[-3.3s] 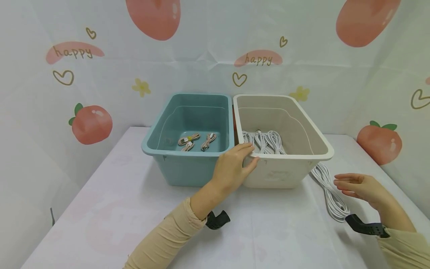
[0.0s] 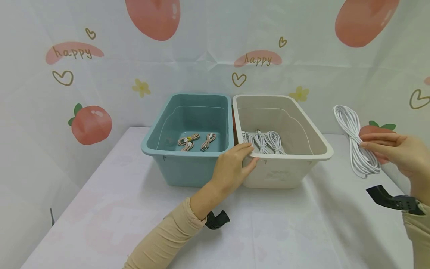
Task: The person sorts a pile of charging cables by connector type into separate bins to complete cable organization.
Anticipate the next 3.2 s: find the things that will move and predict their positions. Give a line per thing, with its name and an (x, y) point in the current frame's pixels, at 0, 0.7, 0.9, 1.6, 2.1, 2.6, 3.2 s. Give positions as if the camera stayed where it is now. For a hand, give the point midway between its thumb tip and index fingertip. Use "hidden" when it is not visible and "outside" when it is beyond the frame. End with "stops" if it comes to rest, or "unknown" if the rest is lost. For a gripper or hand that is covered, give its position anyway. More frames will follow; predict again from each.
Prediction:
coiled white cable bundle: (355, 140) (344, 122) (338, 117) (306, 106) (288, 106) (276, 108) (264, 120)
right hand: (362, 141) (350, 123) (343, 118) (308, 106) (288, 104) (276, 107) (268, 110)

